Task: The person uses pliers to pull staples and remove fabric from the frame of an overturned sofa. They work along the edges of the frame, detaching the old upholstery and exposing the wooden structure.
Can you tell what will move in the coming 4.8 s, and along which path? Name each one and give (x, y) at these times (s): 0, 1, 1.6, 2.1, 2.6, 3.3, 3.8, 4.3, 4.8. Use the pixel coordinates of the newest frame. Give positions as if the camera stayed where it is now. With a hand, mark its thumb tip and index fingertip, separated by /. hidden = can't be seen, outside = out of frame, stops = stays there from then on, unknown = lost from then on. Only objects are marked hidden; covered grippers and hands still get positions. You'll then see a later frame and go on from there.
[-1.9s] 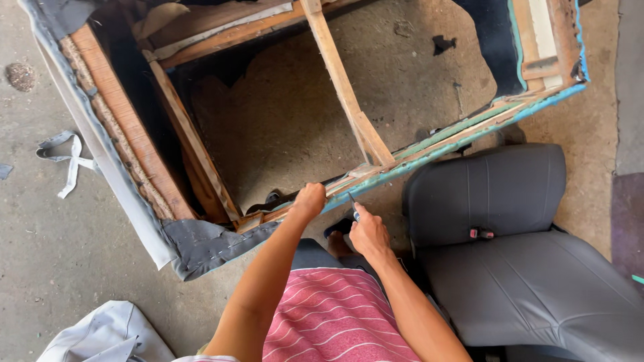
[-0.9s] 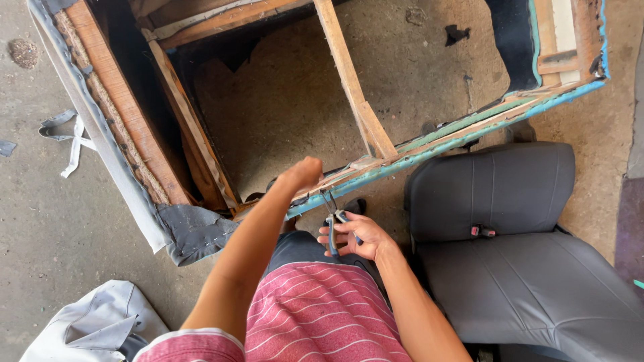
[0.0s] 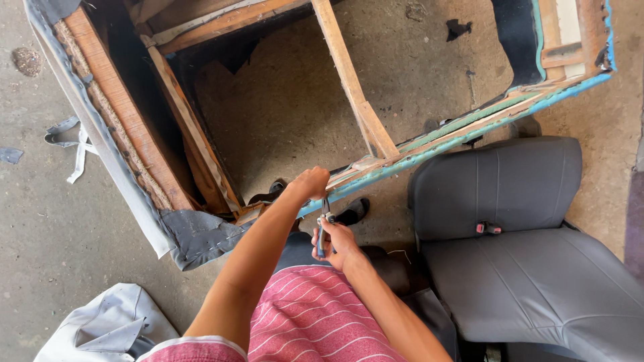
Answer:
blue-handled long-nose pliers: (325, 220) (405, 248) (349, 207) (336, 195) (341, 191) (366, 238) (321, 223) (317, 226) (341, 188)
left hand: (322, 193)/(322, 184) (314, 195)/(313, 193) (310, 197)/(312, 183) (294, 234)/(294, 231) (271, 225)/(272, 223) (285, 207)/(285, 203) (283, 209)/(285, 203) (284, 207)/(290, 203) (299, 190)/(308, 183)
right hand: (323, 218)/(321, 224) (398, 258)/(398, 253) (359, 223)/(346, 199) (354, 206)/(333, 188) (354, 193)/(333, 184) (362, 252)/(360, 234) (325, 243)/(319, 220) (326, 238)/(319, 232) (347, 187)/(344, 192)

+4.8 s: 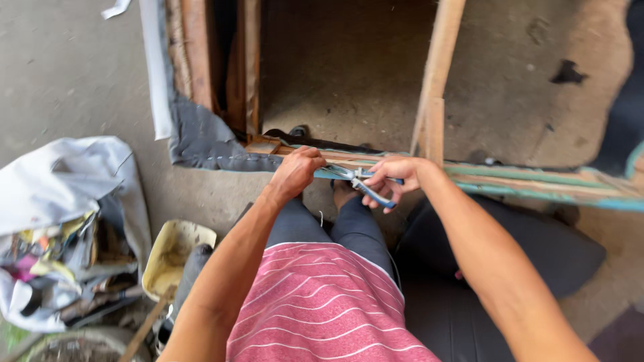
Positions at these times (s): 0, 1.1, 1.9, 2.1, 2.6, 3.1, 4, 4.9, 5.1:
blue-handled long-nose pliers: (359, 180) (372, 184) (362, 210) (360, 210) (350, 197) (333, 207) (357, 195) (365, 183) (360, 185)
left hand: (312, 169)/(325, 164) (348, 166)/(355, 149) (348, 170)/(362, 154) (349, 162)/(355, 151) (345, 162)/(348, 152) (326, 162)/(328, 151) (350, 145)/(350, 137) (343, 145)/(350, 133) (343, 143)/(350, 130)
right hand: (366, 181)/(361, 186) (371, 189)/(375, 174) (355, 223)/(352, 206) (352, 223)/(349, 208) (350, 207)/(335, 198) (322, 217)/(318, 220) (349, 207)/(347, 196) (358, 189)/(355, 193) (347, 190)/(343, 190)

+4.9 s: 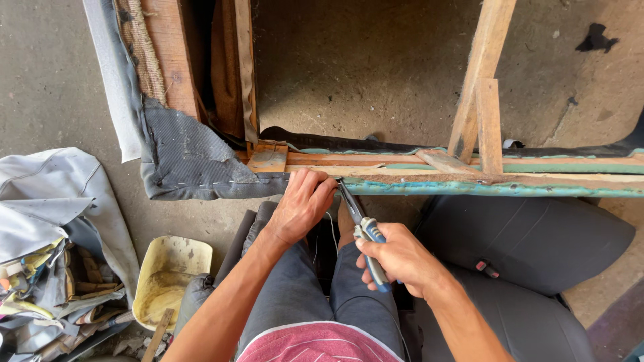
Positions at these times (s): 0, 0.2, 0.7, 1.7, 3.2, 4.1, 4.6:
blue-handled long-nose pliers: (366, 229) (361, 232) (348, 258) (362, 237) (359, 238) (387, 218) (361, 246)
left hand: (331, 192)/(335, 179) (330, 189)/(334, 176) (329, 201)/(331, 189) (343, 197)/(345, 184) (347, 202)/(343, 194) (345, 201)/(346, 187) (356, 219)/(368, 229)
right hand: (360, 240)/(358, 243) (348, 242)/(343, 242) (328, 268)/(332, 280) (346, 246)/(344, 250) (364, 254)/(343, 243) (389, 226)/(375, 234) (347, 256)/(353, 268)

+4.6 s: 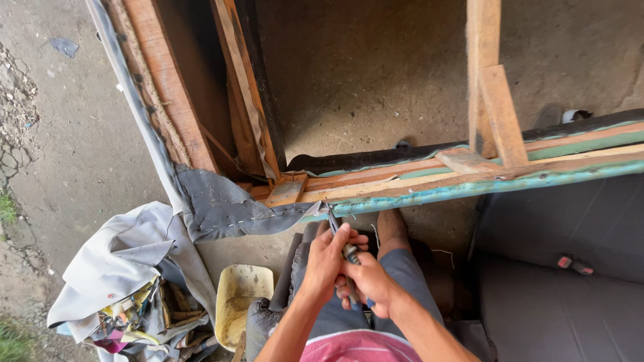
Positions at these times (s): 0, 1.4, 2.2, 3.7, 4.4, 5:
blue-handled long-nose pliers: (347, 249) (260, 288) (240, 268) (278, 231) (304, 265) (287, 237)
gray upholstery piece with white backing: (227, 209) (157, 217) (104, 229) (158, 192) (160, 213) (195, 220)
left hand: (346, 225)/(356, 235) (241, 218)/(237, 224) (171, 241)/(172, 244) (211, 206)/(216, 206) (223, 201)/(223, 205) (251, 248)/(260, 244)
right hand: (333, 257)/(337, 269) (249, 269)/(249, 280) (224, 285)/(232, 269) (268, 240)/(269, 227) (291, 280)/(294, 268) (284, 238)/(280, 243)

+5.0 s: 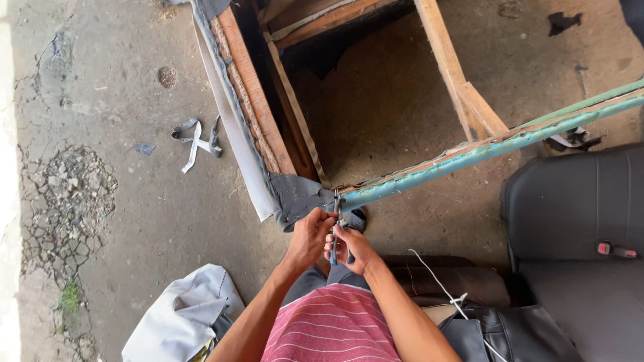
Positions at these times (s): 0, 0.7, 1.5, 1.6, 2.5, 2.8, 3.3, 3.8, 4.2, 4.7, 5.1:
blue-handled long-nose pliers: (337, 225) (307, 270) (270, 280) (264, 282) (256, 296) (277, 304) (293, 263) (298, 304) (307, 328) (240, 282) (203, 259)
gray upholstery piece with white backing: (300, 199) (275, 230) (232, 260) (226, 262) (197, 255) (227, 221) (240, 225) (244, 224) (251, 229) (257, 230) (243, 217)
left hand: (331, 222)/(333, 221) (283, 242)/(282, 247) (225, 255)/(228, 260) (217, 262)/(221, 266) (167, 222)/(176, 226) (164, 172)/(171, 177) (256, 273)/(245, 248) (249, 243)/(247, 239) (256, 241)/(254, 239) (259, 249)/(251, 246) (240, 240)/(230, 236)
right hand: (336, 225)/(331, 230) (301, 274)/(293, 266) (261, 281)/(257, 285) (259, 282)/(256, 284) (242, 315)/(252, 293) (263, 320)/(271, 297) (292, 285)/(302, 261) (293, 310)/(288, 301) (292, 334)/(299, 318) (228, 298)/(234, 274) (209, 247)/(208, 248)

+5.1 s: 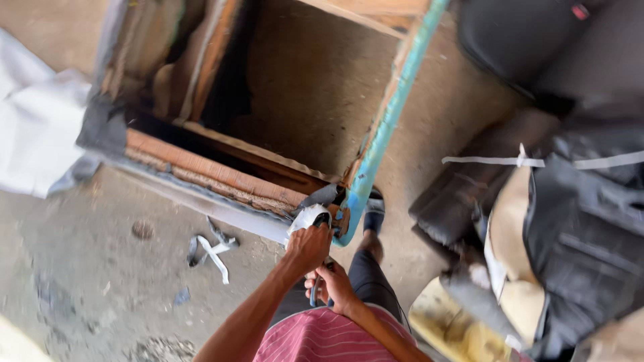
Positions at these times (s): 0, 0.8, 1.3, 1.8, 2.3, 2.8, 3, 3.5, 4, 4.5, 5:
blue-handled long-nose pliers: (322, 274) (317, 253) (300, 245) (314, 229) (316, 230) (309, 229) (319, 234) (392, 336) (386, 358) (403, 323) (406, 323)
gray upholstery piece with white backing: (311, 216) (122, 188) (203, 212) stops
left hand: (330, 229)/(319, 237) (99, 237)/(76, 246) (144, 279)/(135, 279) (184, 289)/(179, 286) (204, 284)/(200, 285) (190, 302)/(188, 303) (196, 295)/(191, 293) (321, 217)/(322, 231) (328, 211)/(330, 221) (336, 224)/(331, 228) (336, 220)/(332, 217)
right hand: (316, 261)/(315, 264) (304, 266)/(323, 249) (290, 249)/(297, 243) (308, 252)/(318, 240) (313, 254)/(322, 239) (299, 234)/(304, 239) (311, 239)/(318, 240) (377, 328)/(376, 337) (371, 347)/(371, 349) (392, 321)/(390, 323) (394, 322)/(392, 326)

